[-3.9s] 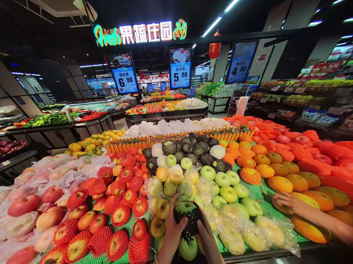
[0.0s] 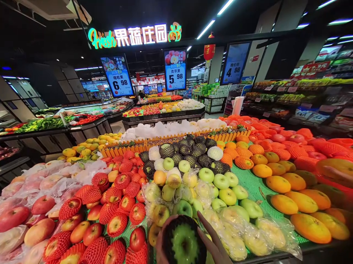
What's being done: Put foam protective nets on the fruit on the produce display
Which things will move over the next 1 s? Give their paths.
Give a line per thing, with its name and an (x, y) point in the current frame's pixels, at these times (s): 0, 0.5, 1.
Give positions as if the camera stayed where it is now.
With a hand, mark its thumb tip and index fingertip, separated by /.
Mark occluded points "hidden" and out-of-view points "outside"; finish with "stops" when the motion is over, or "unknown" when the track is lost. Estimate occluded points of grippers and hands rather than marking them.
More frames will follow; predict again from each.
green apple: hidden (199, 218) (206, 160)
black foam net: hidden (196, 219) (205, 161)

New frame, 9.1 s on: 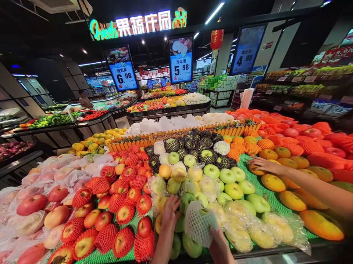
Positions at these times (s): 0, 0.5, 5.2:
white foam net: (200, 224) (197, 233) (189, 148)
green apple: (192, 244) (196, 240) (189, 148)
left hand: (173, 211)/(176, 198) (185, 213)/(191, 212) (188, 231)/(194, 233)
right hand: (212, 231)/(204, 217) (209, 219)/(206, 206) unknown

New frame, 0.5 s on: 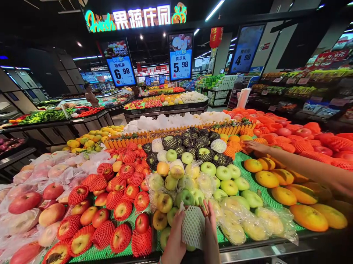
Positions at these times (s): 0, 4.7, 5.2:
white foam net: (194, 227) (188, 145) (188, 145)
green apple: (192, 235) (188, 145) (188, 145)
left hand: (183, 209)/(188, 208) (185, 226)/(191, 227) (185, 222)/(190, 224)

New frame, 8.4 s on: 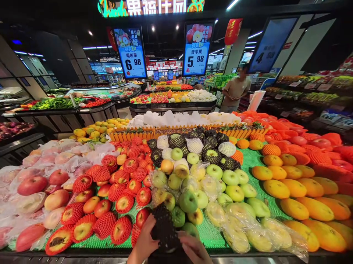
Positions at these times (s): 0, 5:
black foam net: (164, 229) (206, 241)
green apple: (190, 233) (205, 232)
left hand: (161, 238)/(160, 223) (206, 261)/(196, 210)
right hand: (185, 245)/(177, 239) (229, 233)/(210, 213)

